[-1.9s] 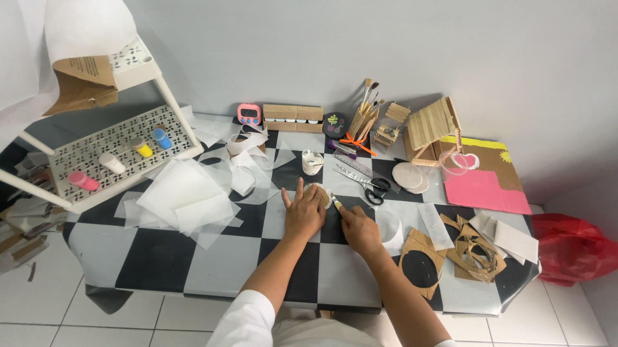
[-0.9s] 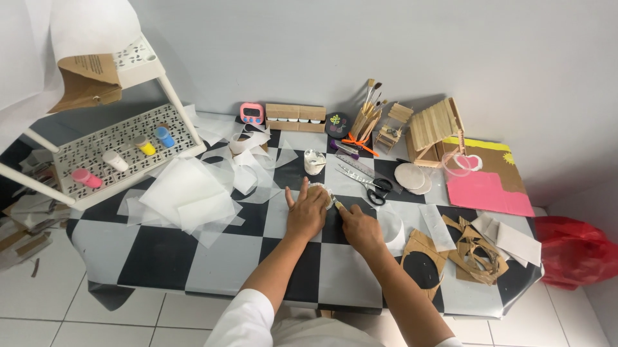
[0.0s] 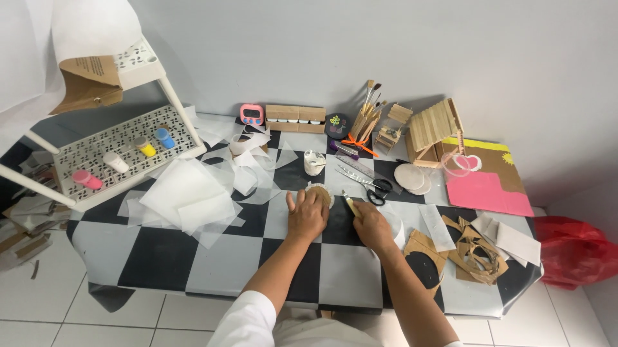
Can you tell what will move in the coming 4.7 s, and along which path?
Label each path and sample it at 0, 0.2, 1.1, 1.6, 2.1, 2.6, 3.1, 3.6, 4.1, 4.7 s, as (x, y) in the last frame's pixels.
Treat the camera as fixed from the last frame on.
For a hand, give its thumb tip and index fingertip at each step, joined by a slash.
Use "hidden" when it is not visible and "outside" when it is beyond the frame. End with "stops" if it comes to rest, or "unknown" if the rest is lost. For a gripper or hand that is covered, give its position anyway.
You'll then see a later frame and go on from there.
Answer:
yellow utility knife: (352, 206) (349, 207) (346, 206) (339, 208) (338, 206) (343, 207) (334, 208) (339, 208) (336, 210) (333, 207)
right hand: (358, 221)/(353, 205) (357, 217)/(351, 206) (351, 213)/(347, 206) (352, 216)/(348, 206) (348, 217)/(343, 206) (349, 220)/(345, 206) (342, 220)/(336, 209) (344, 220)/(341, 208) (341, 224)/(339, 210) (347, 222)/(337, 209)

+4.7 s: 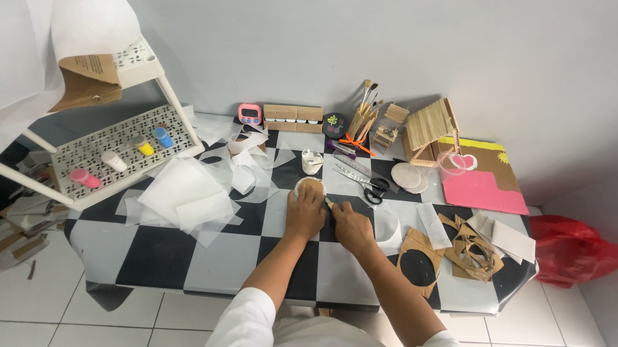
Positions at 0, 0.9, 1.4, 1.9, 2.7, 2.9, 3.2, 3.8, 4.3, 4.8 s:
yellow utility knife: (331, 205) (339, 203) (336, 202) (341, 196) (341, 194) (341, 193) (340, 193) (345, 191) stops
left hand: (321, 206)/(322, 195) (326, 206)/(322, 207) (324, 206)/(326, 190) (323, 206)/(326, 192) (321, 207)/(323, 189) (321, 208)/(324, 192) (321, 206)/(324, 189) (306, 200)/(309, 192) (312, 203)/(316, 198) (288, 194)/(278, 176)
right hand: (345, 220)/(335, 207) (347, 217)/(342, 203) (348, 212)/(339, 203) (351, 208)/(345, 197) (348, 208)/(345, 196) (349, 207)/(345, 196) (349, 207)/(341, 196) (337, 207)/(324, 203) stops

